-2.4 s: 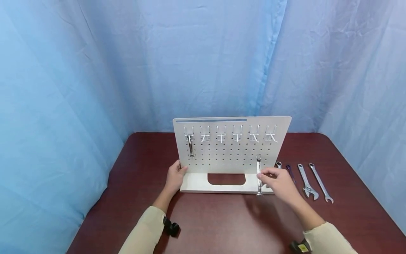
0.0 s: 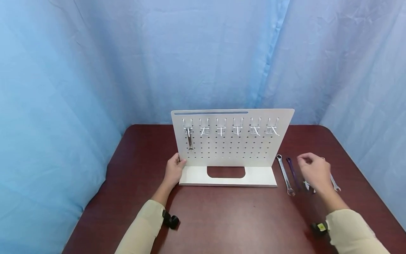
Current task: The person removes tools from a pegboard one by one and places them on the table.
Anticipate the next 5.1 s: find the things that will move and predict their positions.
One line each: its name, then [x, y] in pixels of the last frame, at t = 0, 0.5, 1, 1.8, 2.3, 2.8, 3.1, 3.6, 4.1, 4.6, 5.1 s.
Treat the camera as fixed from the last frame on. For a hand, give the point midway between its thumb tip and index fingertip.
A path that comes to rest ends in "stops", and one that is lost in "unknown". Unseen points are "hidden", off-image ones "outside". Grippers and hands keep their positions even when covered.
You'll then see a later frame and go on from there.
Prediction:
small shiny combination wrench: [189, 138] [189, 138] [189, 138] [184, 148] [189, 151] [190, 154] [192, 156] [222, 168] [285, 175] [329, 172] hidden
right hand: [301, 157] [240, 156] [202, 144] [188, 144] [191, 146] [192, 149] [193, 151] [223, 164] [281, 167] [328, 163] unknown

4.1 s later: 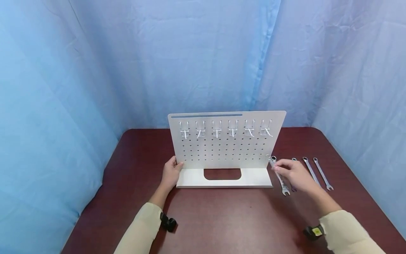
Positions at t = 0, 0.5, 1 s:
small shiny combination wrench: [278, 175] [320, 171] hidden
right hand: [275, 167] [319, 162] unknown

